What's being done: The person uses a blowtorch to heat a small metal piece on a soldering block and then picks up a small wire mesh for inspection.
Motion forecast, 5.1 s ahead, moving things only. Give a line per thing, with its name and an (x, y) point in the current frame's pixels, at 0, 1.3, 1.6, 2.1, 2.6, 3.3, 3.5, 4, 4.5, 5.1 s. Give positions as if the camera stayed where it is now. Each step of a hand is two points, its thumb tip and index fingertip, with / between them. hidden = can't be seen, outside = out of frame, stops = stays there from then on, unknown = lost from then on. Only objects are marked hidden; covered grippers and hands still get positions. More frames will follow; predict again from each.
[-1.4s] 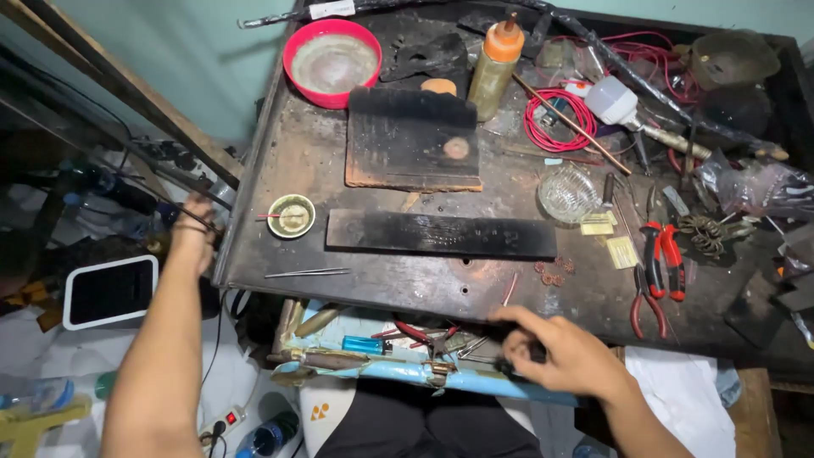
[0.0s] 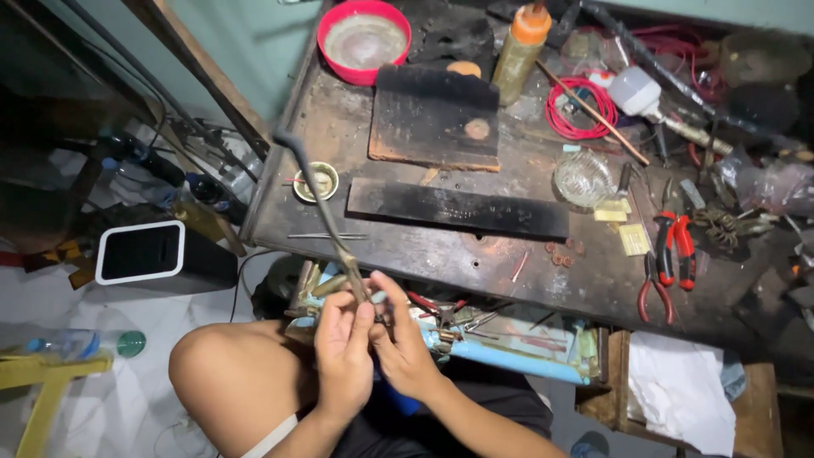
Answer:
metal blowtorch with bent nozzle: (341, 249) (469, 293) (471, 298) (460, 301) (411, 272) stops
blue lighter: (378, 299) (451, 246) (464, 248) (415, 272) (365, 297) (365, 297) (365, 297) (365, 297) hidden hidden
left hand: (366, 307)/(365, 299) (452, 212)/(460, 257) (462, 222)/(470, 259) (440, 277)/(423, 300) (395, 320)/(396, 292) (393, 319)/(403, 294) (391, 314)/(402, 293) (402, 306)/(412, 296) (393, 309)/(398, 298) (395, 312)/(401, 300)
right hand: (376, 329)/(377, 277) (445, 363)/(475, 317) (443, 365)/(479, 319) (429, 367)/(468, 318) (400, 372)/(410, 302) (436, 316)/(436, 313) (433, 313)/(437, 317) (431, 321)/(436, 323) (427, 323)/(431, 321) (427, 320)/(431, 315)

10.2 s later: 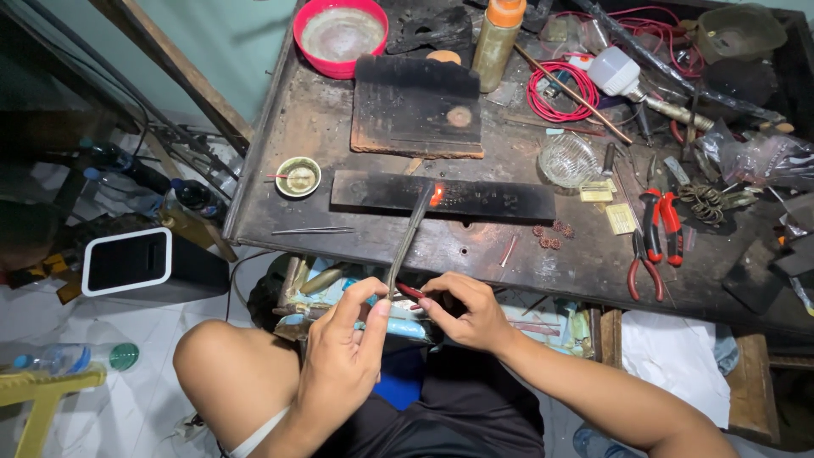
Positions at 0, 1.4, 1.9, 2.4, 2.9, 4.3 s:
right hand: (423, 301)/(426, 292) (422, 302)/(425, 293) (423, 302)/(426, 293) (422, 302)/(425, 293) (424, 302)/(425, 293) (417, 320)/(435, 326)

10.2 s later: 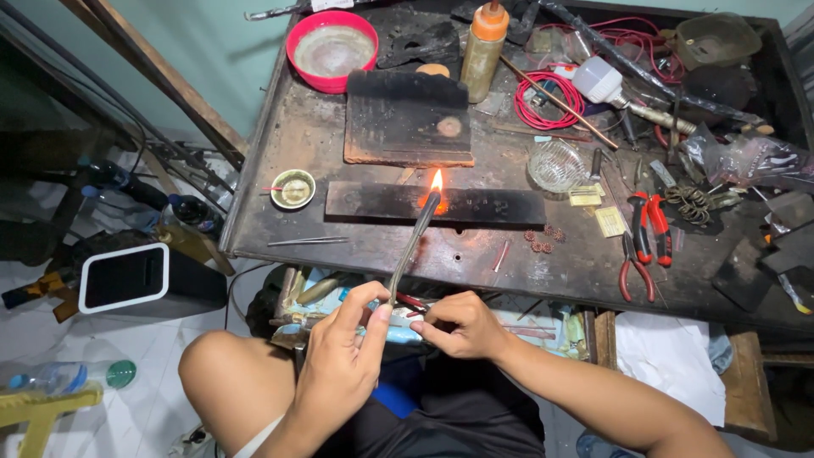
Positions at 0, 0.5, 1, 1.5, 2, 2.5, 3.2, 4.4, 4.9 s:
right hand: (413, 324)/(430, 332) (412, 324)/(431, 332) (413, 324)/(432, 332) (413, 325)/(432, 333) (413, 325)/(432, 333) (413, 324)/(432, 332) (414, 325)/(431, 332) (437, 311)/(427, 331) (438, 311)/(427, 329)

